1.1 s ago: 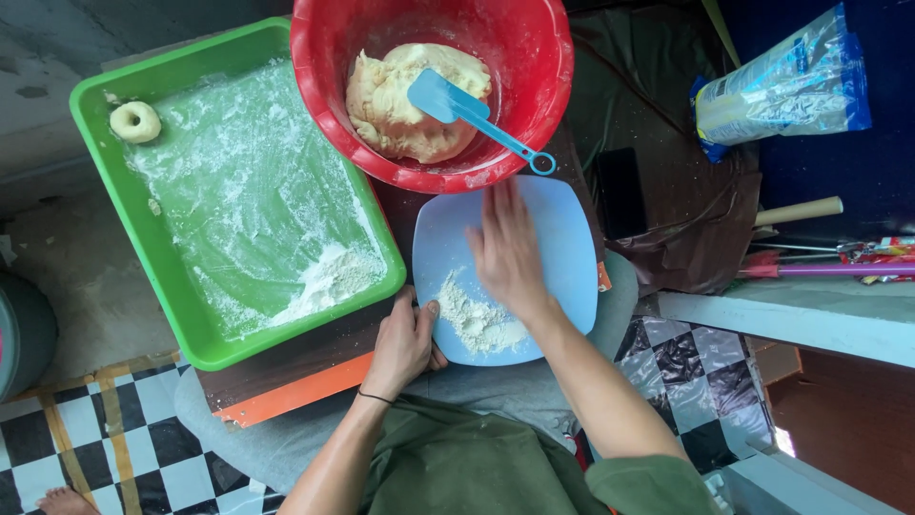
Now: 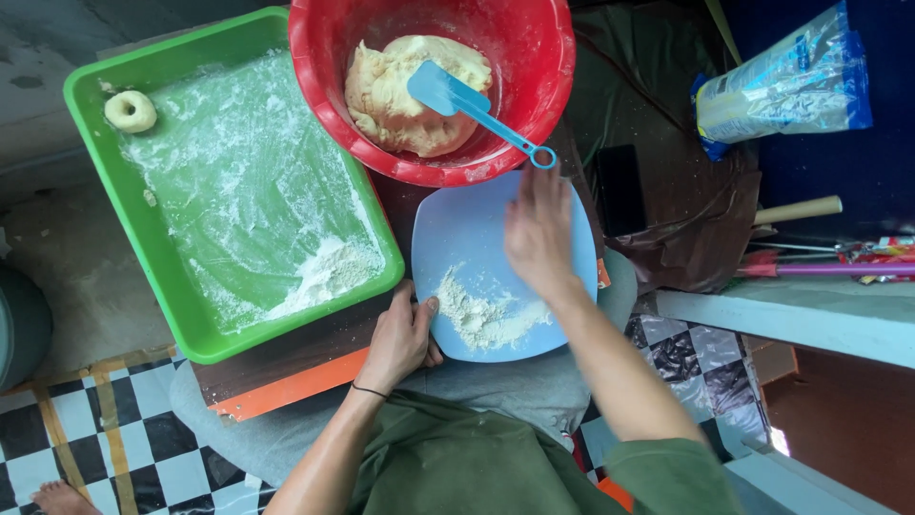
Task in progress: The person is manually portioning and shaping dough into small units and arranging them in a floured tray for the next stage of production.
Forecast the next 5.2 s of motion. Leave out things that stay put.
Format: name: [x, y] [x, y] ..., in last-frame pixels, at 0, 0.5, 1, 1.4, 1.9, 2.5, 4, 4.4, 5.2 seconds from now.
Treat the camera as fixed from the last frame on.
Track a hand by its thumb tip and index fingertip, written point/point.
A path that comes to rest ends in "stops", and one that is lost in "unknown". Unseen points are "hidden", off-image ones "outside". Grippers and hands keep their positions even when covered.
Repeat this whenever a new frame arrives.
right hand: [506, 204]/[521, 168] [510, 236]/[510, 198] [501, 277]/[481, 247] [465, 250]/[464, 212] [475, 232]/[481, 192] [469, 248]/[469, 212] [502, 207]/[514, 169] [508, 232]/[514, 194] [465, 241]/[469, 203]

